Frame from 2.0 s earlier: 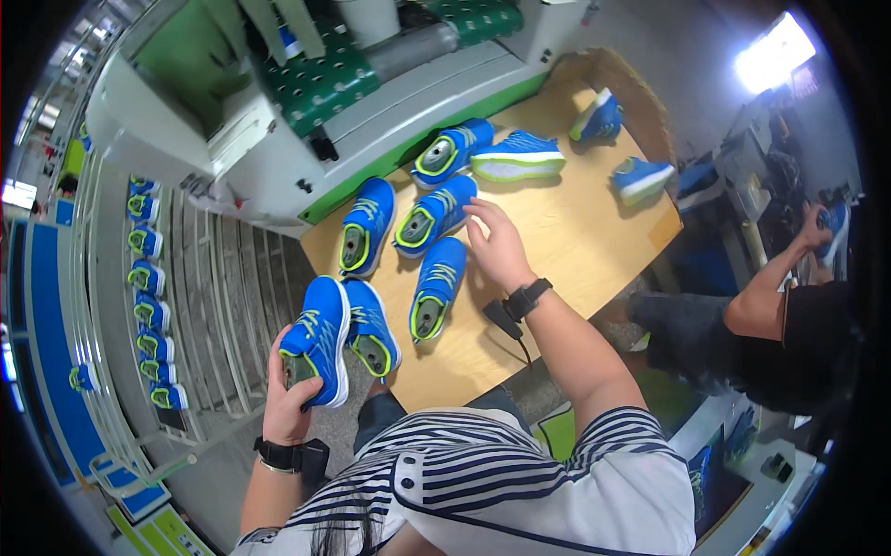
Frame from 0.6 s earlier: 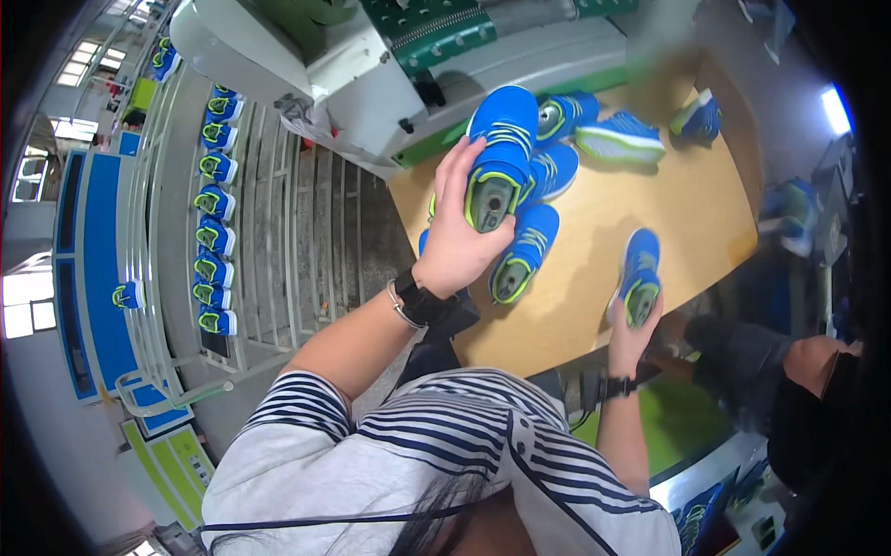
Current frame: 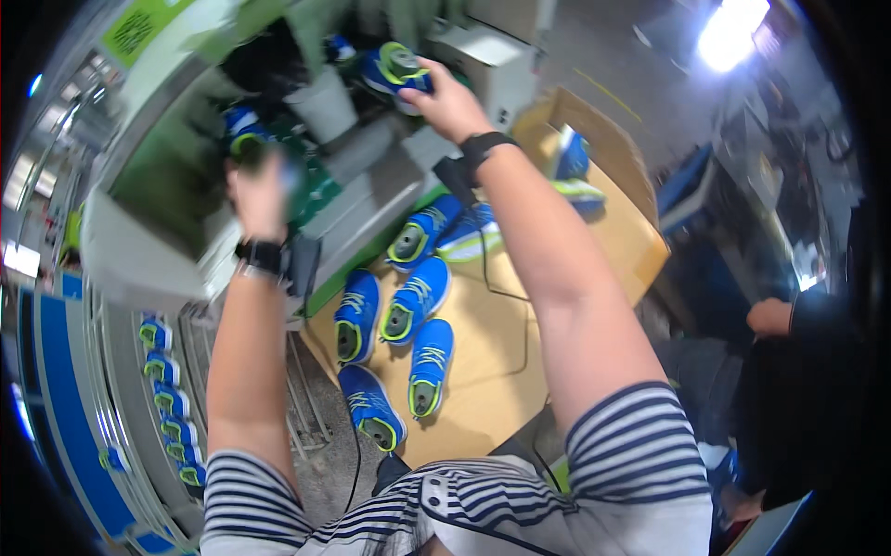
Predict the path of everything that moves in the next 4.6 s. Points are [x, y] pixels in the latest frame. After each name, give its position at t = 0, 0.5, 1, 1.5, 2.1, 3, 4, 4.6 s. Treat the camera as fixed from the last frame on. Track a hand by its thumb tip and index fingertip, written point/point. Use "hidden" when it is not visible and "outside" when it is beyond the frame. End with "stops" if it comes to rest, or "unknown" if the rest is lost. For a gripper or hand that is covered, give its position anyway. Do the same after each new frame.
blue sneaker with green trim: [251, 135] [264, 154] [264, 154] [264, 154] hidden hidden hidden hidden
blue sneaker with green trim: [430, 367] [430, 367] [430, 367] [430, 367] [430, 367] [423, 371] [253, 150] [261, 177]
blue sneaker with green trim: [471, 232] [491, 221] [493, 287] [470, 356] [470, 356] [470, 356] [451, 336] hidden
blue sneaker with green trim: [569, 153] [569, 153] [569, 153] [569, 153] [566, 290] [564, 314] [527, 363] [527, 363]
blue sneaker with green trim: [578, 199] [566, 254] [600, 292] [508, 348] stops
left hand: [278, 153]/[248, 148] [486, 241]/[480, 201] [505, 306]/[516, 281] [462, 369]/[469, 360] [400, 414]/[406, 407] [438, 400]/[403, 366] [298, 158]/[247, 160] [375, 412]/[373, 391]
right hand: [406, 102]/[423, 67] [574, 278]/[590, 246] [572, 312]/[616, 297] [543, 247]/[560, 234] [600, 328]/[599, 298] [583, 274]/[575, 283] [459, 357]/[486, 303] [446, 145]/[423, 96]

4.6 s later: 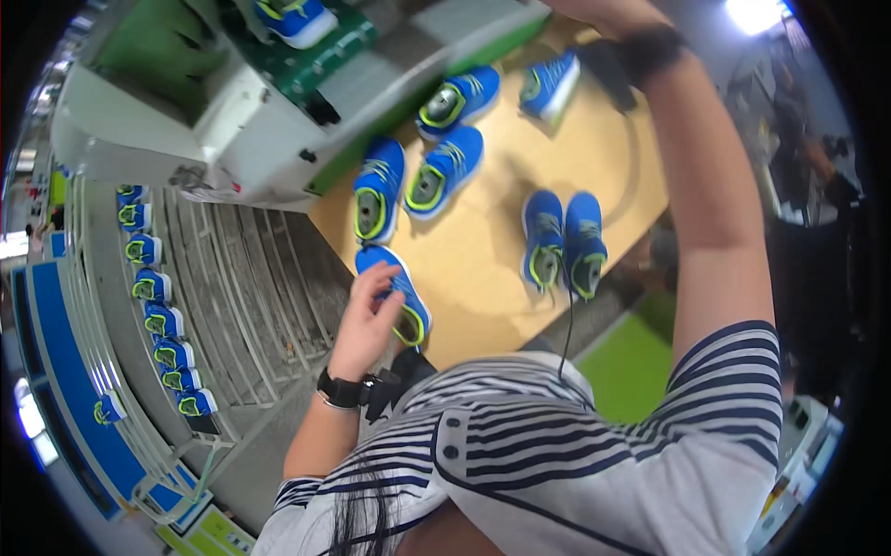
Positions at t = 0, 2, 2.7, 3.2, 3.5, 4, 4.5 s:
blue sneaker with green trim: [585, 245] [510, 225] [525, 240] [532, 297] [540, 310] [543, 313] outside
blue sneaker with green trim: [543, 239] [148, 439] hidden hidden hidden hidden hidden
blue sneaker with green trim: [551, 86] [551, 86] [551, 86] [565, 151] [552, 244] [534, 258] [308, 4]
blue sneaker with green trim: hidden [589, 47] [589, 47] [589, 47] [589, 47] [589, 47] [578, 63]
left hand: [405, 296]/[403, 270] [133, 434]/[136, 439] [510, 75]/[495, 28] [529, 150]/[567, 112] [511, 257]/[549, 209] [525, 289]/[536, 227] [346, 13]/[270, 1]
right hand: outside [516, 237]/[545, 202] [492, 265]/[524, 239] [490, 302]/[535, 294] [505, 314]/[549, 325] [516, 321]/[563, 325] outside

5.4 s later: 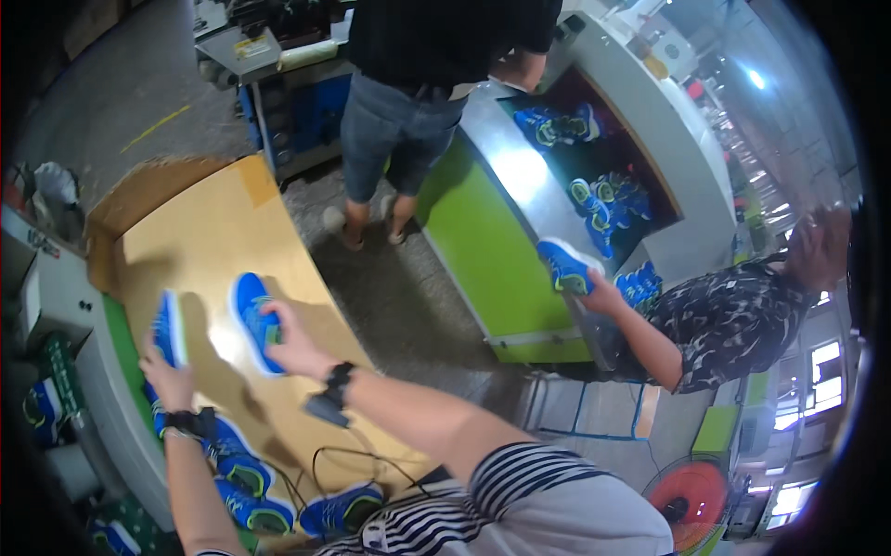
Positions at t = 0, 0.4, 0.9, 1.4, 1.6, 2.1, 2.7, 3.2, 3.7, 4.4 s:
blue sneaker with green trim: [239, 466] [239, 466] [239, 466] [227, 446] [225, 432] [141, 407] hidden hidden hidden hidden
blue sneaker with green trim: [168, 331] [296, 422] [305, 441] [305, 441] [305, 441] [305, 441] [305, 441] [305, 441] [308, 421] [349, 454]
blue sneaker with green trim: [259, 322] [370, 387] [421, 353] hidden hidden [116, 503] hidden hidden hidden hidden
blue sneaker with green trim: hidden hidden [156, 356] [156, 356] [156, 356] [156, 356] [156, 356] [156, 356] [143, 339] [242, 412]
blue sneaker with green trim: hidden hidden [175, 341] [175, 341] [175, 341] [175, 341] [175, 341] [175, 341] [175, 341] [259, 366]
left hand: [187, 353]/[149, 325] [328, 451]/[288, 410] [337, 488]/[313, 459] outside/[143, 551] [136, 537]/outside [150, 468]/[121, 465] [152, 540]/[129, 506] [153, 543]/[145, 491] [174, 339]/[136, 336] [273, 461]/[246, 448]
right hand: [270, 350]/[263, 311] [385, 416]/[383, 372] [435, 379]/[438, 342] [240, 465]/[225, 414] [249, 453]/[225, 413] [158, 404]/[140, 367] unknown

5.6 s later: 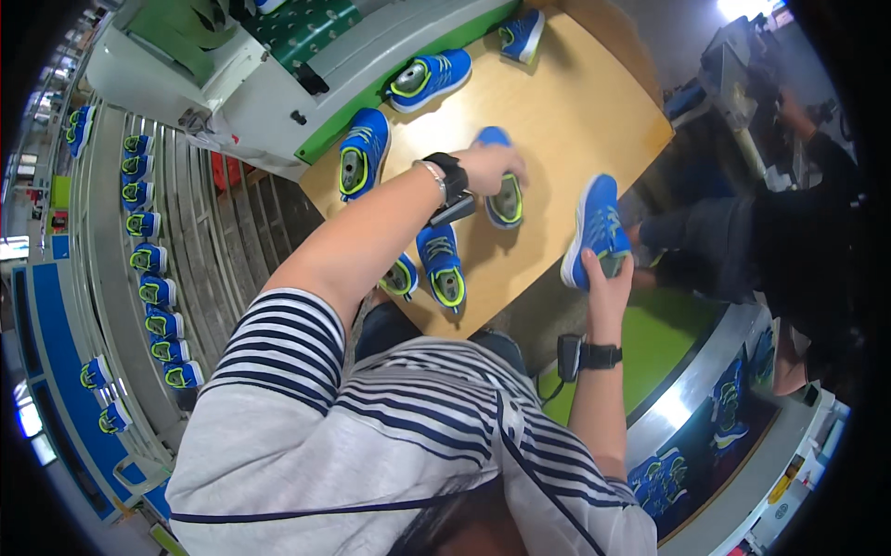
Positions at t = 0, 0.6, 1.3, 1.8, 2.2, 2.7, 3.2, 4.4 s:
blue sneaker with green trim: [429, 78] [429, 78] [429, 78] [429, 78] [448, 83] [482, 138] [323, 24] outside
blue sneaker with green trim: [498, 177] [507, 157] [270, 2] outside outside outside outside hidden
blue sneaker with green trim: [596, 232] [548, 174] outside hidden hidden hidden outside hidden
blue sneaker with green trim: hidden hidden hidden [552, 129] [557, 145] [536, 120] [486, 85] outside
left hand: [495, 180]/[524, 172] [525, 198]/[496, 141] [305, 12]/[250, 19] [422, 123]/[412, 88] [453, 113]/[426, 87] [486, 149]/[439, 105] [351, 33]/[304, 42] outside/[261, 1]
right hand: [588, 251]/[614, 237] [536, 203]/[579, 184] outside [535, 136]/[543, 128] [551, 199]/[573, 161] [532, 153]/[559, 134] [496, 107]/[529, 81] [523, 266]/[523, 250]

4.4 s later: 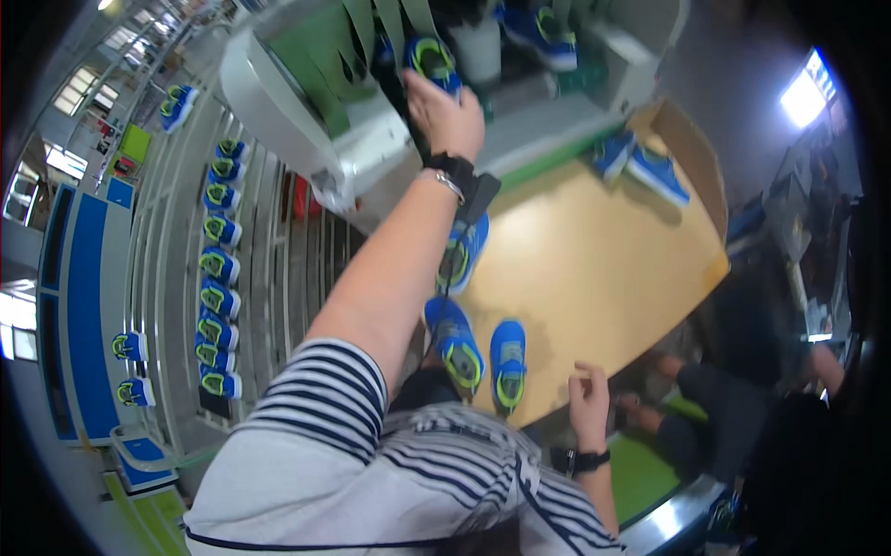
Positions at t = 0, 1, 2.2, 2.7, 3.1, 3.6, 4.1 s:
blue sneaker with green trim: [454, 345] [454, 345] [454, 345] [454, 345] [447, 344] [528, 312] [490, 309]
blue sneaker with green trim: [466, 250] [466, 250] [466, 250] [466, 250] [464, 251] [496, 291] [437, 62]
blue sneaker with green trim: [508, 364] [496, 333] [133, 280] [130, 281] [130, 281] hidden hidden
left hand: [465, 88]/[401, 72] [411, 364]/[410, 342] [244, 386]/[246, 372] [344, 331]/[358, 319] [474, 288]/[448, 239] [494, 321]/[482, 293] [471, 279]/[478, 266]
right hand: [575, 380]/[578, 367] [493, 356]/[525, 320] [139, 294]/[125, 259] [483, 370]/[496, 343] [439, 370]/[460, 332] [529, 329]/[551, 316] [669, 270]/[710, 269]

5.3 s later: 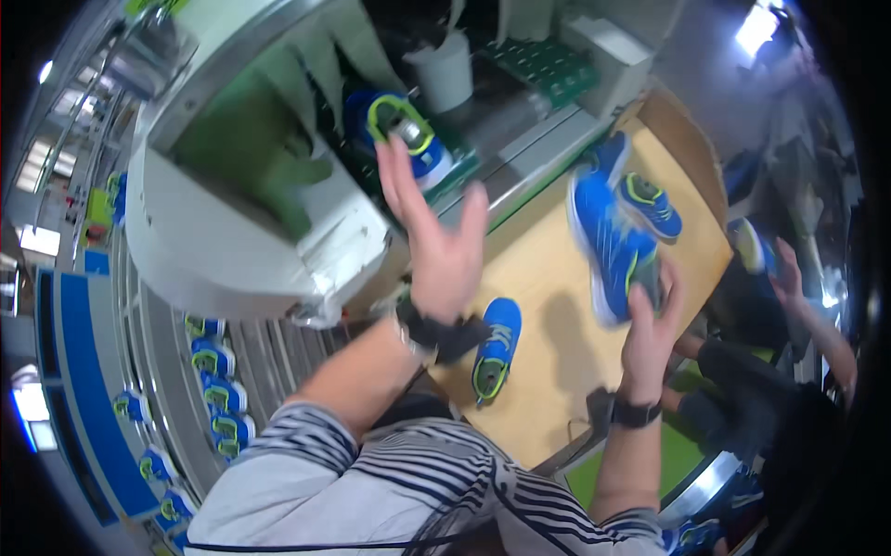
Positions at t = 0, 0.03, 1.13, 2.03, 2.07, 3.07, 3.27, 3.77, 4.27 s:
blue sneaker with green trim: [649, 206] [649, 206] [649, 206] [452, 299] [453, 299] [413, 124] stops
blue sneaker with green trim: [613, 243] [619, 207] hidden hidden hidden hidden hidden hidden hidden
blue sneaker with green trim: hidden hidden [603, 288] [598, 295] [598, 297] [515, 39] stops
blue sneaker with green trim: hidden hidden hidden hidden hidden [592, 226] [592, 236] [556, 317] [523, 346]
left hand: [468, 176]/[391, 130] [484, 213]/[420, 155] [508, 295]/[505, 259] [457, 329]/[440, 282] [455, 334]/[437, 289] [490, 247]/[425, 192] [538, 310]/[526, 257] [547, 303]/[546, 297] unknown
right hand: [623, 299]/[646, 265] [633, 260]/[659, 221] [588, 269]/[585, 242] [573, 333]/[623, 321] [572, 327]/[624, 317] [621, 123]/[629, 97] [606, 230]/[627, 222] [538, 314]/[554, 294] [633, 173]/[627, 143]

